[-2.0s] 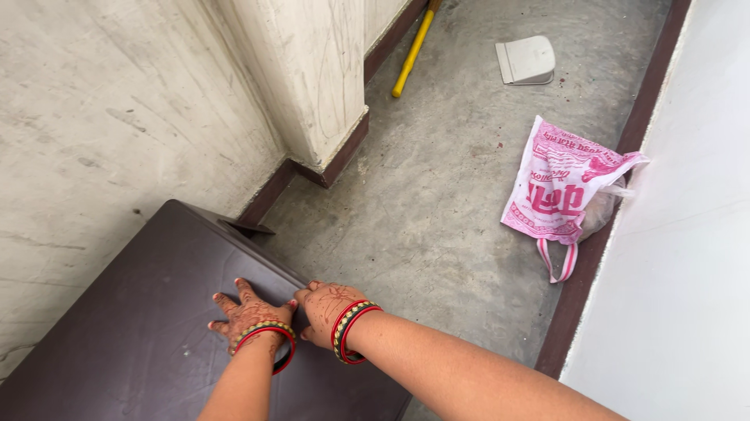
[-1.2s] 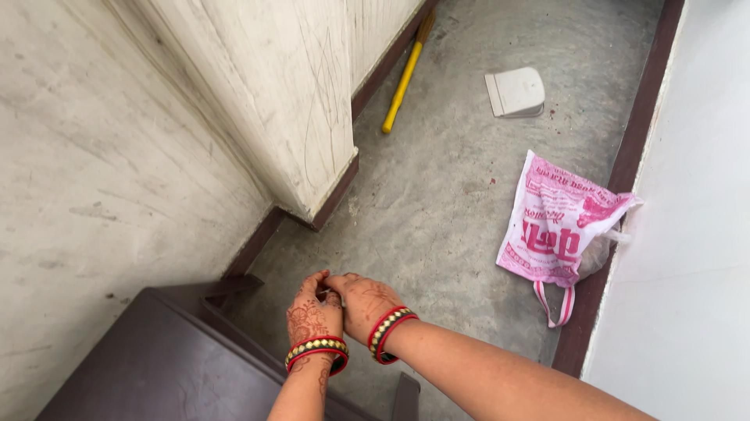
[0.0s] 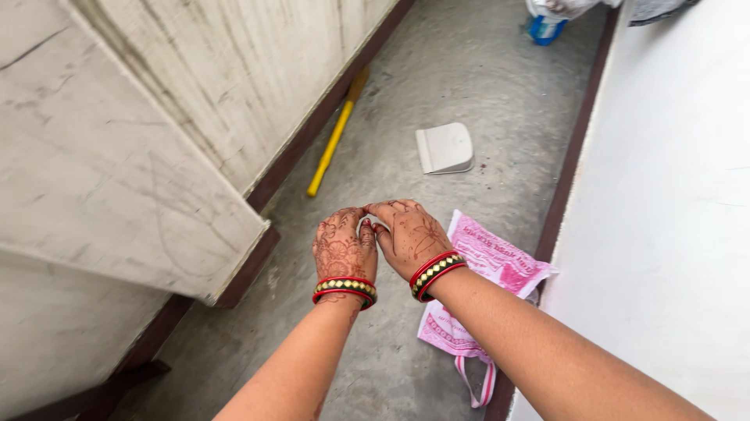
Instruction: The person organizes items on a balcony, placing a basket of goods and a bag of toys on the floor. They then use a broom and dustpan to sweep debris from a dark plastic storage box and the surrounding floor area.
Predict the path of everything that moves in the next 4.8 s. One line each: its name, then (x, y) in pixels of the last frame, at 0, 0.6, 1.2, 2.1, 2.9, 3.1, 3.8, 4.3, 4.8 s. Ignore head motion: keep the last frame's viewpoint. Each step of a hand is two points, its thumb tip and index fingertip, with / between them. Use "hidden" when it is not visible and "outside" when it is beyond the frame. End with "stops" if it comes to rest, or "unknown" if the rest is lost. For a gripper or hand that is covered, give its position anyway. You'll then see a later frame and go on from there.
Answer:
grass broom with yellow handle: (343, 119) (343, 119) (343, 119) (343, 119) (343, 119) (343, 119) (343, 119) (343, 119) (343, 159)
left hand: (367, 224)/(363, 211) (357, 177)/(359, 179) (305, 50)/(304, 54) outside outside outside (354, 67)/(353, 71) (344, 121)/(339, 126) (352, 143)/(349, 151)
right hand: (379, 228)/(370, 207) (384, 168)/(387, 164) (357, 34)/(367, 46) outside outside outside (363, 67)/(357, 67) (350, 121)/(349, 118) (351, 140)/(358, 136)

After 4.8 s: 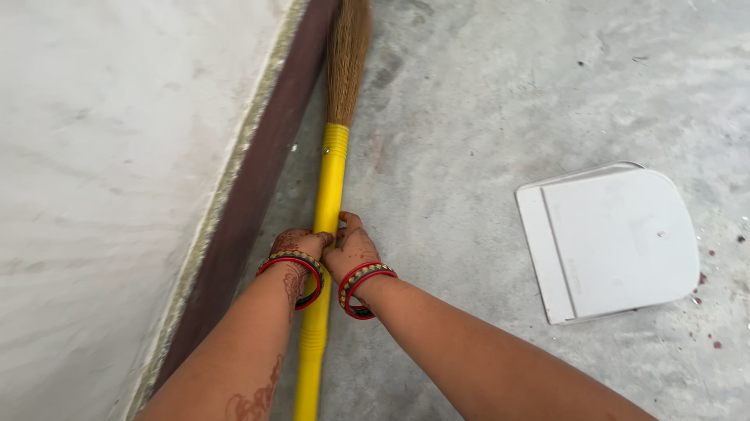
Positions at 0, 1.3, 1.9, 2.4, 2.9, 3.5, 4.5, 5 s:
grass broom with yellow handle: (330, 187) (719, 256) outside hidden hidden hidden hidden hidden
white plastic dustpan: (609, 242) (609, 242) (565, 297) (726, 336) hidden hidden hidden hidden
left hand: (329, 235)/(326, 241) (516, 286)/(485, 273) (504, 278)/(466, 290) (557, 295)/(517, 272) unknown
right hand: (322, 247)/(343, 210) (601, 286)/(619, 265) (598, 282)/(608, 261) (662, 292)/(690, 241) unknown

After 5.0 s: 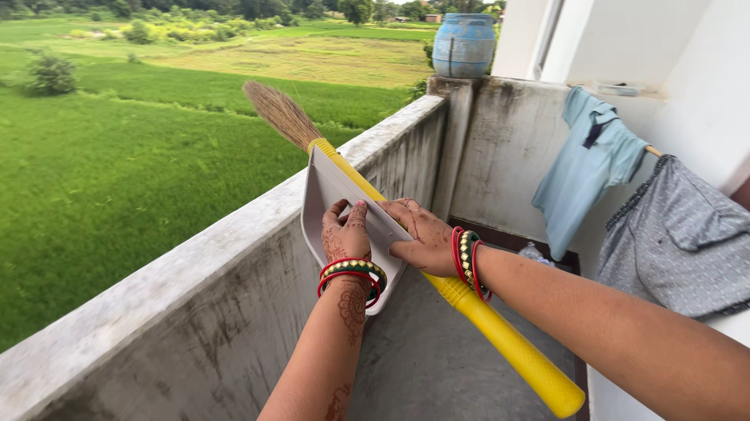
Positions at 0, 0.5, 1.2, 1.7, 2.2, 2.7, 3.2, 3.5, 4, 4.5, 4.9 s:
grass broom with yellow handle: (363, 187) (249, 168) outside outside hidden hidden hidden hidden hidden hidden hidden
white plastic dustpan: (342, 222) (219, 221) outside hidden hidden hidden hidden hidden hidden hidden hidden
left hand: (363, 202)/(342, 201) (264, 274)/(215, 271) outside unknown
right hand: (394, 249)/(379, 201) (292, 253)/(267, 197) outside unknown

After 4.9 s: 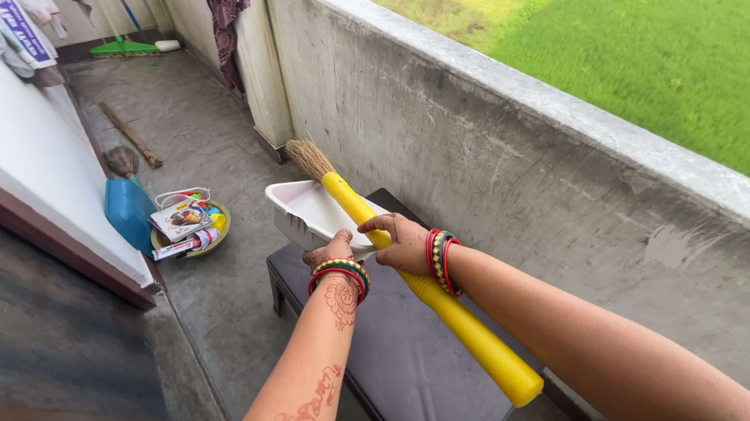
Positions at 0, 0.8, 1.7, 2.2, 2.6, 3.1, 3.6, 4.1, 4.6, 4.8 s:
grass broom with yellow handle: (359, 209) (370, 198) (398, 170) (378, 163) (400, 185) (426, 207) (408, 215) (389, 236) (399, 277) (400, 282)
white plastic dustpan: (319, 214) (335, 206) (366, 169) (360, 165) (382, 185) (393, 209) (391, 208) (379, 233) (375, 247) (382, 251)
left hand: (351, 233)/(319, 249) (361, 219)/(338, 233) (381, 179)/(368, 190) (366, 178)/(352, 184) (378, 196)/(375, 202) (380, 218)/(376, 223) (376, 217)/(374, 220) (352, 240)/(354, 239) (344, 251)/(348, 248) (348, 257)/(350, 249)
right hand: (383, 260)/(363, 231) (386, 239)/(371, 216) (409, 207)/(398, 187) (369, 195)/(374, 179) (386, 210)/(416, 193) (403, 229)/(444, 223) (387, 238)/(420, 238) (358, 243)/(373, 263) (365, 280)/(375, 301) (368, 287)/(381, 305)

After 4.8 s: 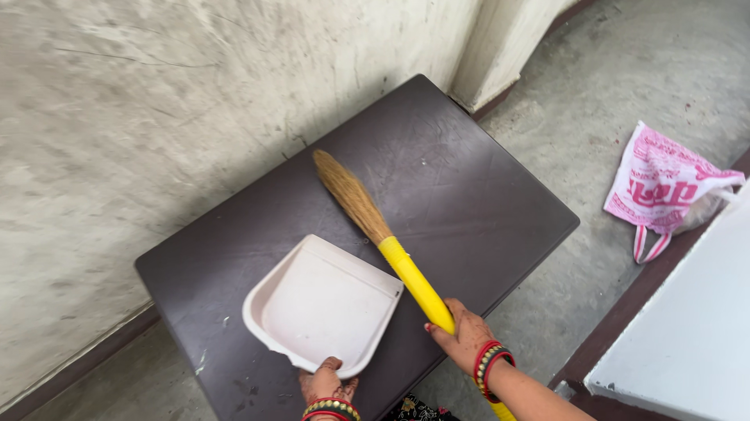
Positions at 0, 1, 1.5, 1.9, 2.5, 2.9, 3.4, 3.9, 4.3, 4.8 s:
grass broom with yellow handle: (411, 276) (449, 241) (400, 272) (413, 252) (395, 258) (405, 242) (358, 301) (295, 333) (258, 347) (203, 378)
white plastic dustpan: (323, 304) (271, 315) (263, 318) (267, 315) (276, 325) (269, 329) (230, 371) (175, 420) outside outside
left hand: (338, 362)/(311, 359) (307, 352)/(303, 356) (297, 354)/(298, 357) (298, 353)/(304, 354) (331, 321)/(356, 310) (324, 335)/(350, 321) (294, 365)/(312, 352) (249, 403)/(272, 383) outside outside
right hand: (429, 326)/(443, 306) (456, 276)/(466, 258) (416, 304)/(419, 273) (424, 287)/(432, 247) (408, 292)/(411, 252) (410, 276)/(420, 242) (381, 331)/(376, 292) (324, 359)/(318, 320) (292, 378)/(286, 340) (237, 406)/(215, 352)

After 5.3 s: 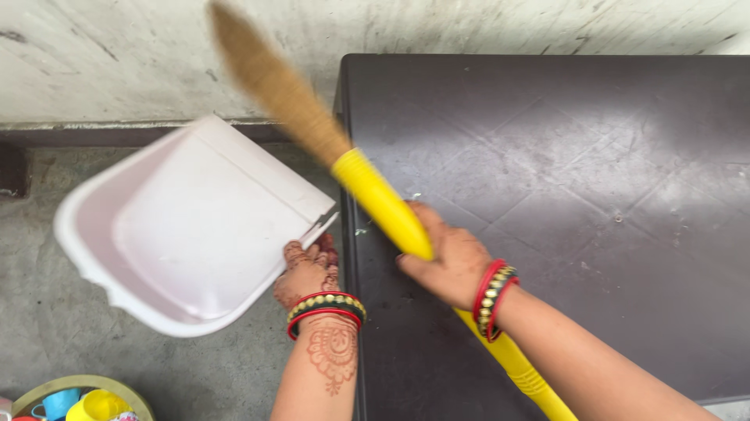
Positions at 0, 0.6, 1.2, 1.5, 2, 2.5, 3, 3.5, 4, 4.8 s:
grass broom with yellow handle: (377, 199) (475, 216) (689, 229) (630, 236) outside (723, 277) outside outside outside outside
white plastic dustpan: (196, 228) (276, 179) (431, 172) (462, 167) (493, 169) (533, 177) (612, 186) (619, 190) (648, 202) (631, 193)
left hand: (291, 243)/(313, 244) (361, 220)/(359, 218) (501, 231)/(491, 227) (530, 225)/(517, 226) (557, 230)/(548, 239) (592, 239)/(584, 244) (663, 250)/(639, 263) (668, 249)/(646, 263) (689, 254)/(674, 265) (678, 253)/(659, 262)
right hand: (402, 259)/(411, 199) (492, 271)/(501, 218) (671, 264)/(706, 234) (632, 284)/(640, 244) (738, 312)/outside (737, 327)/(738, 280) outside outside outside outside

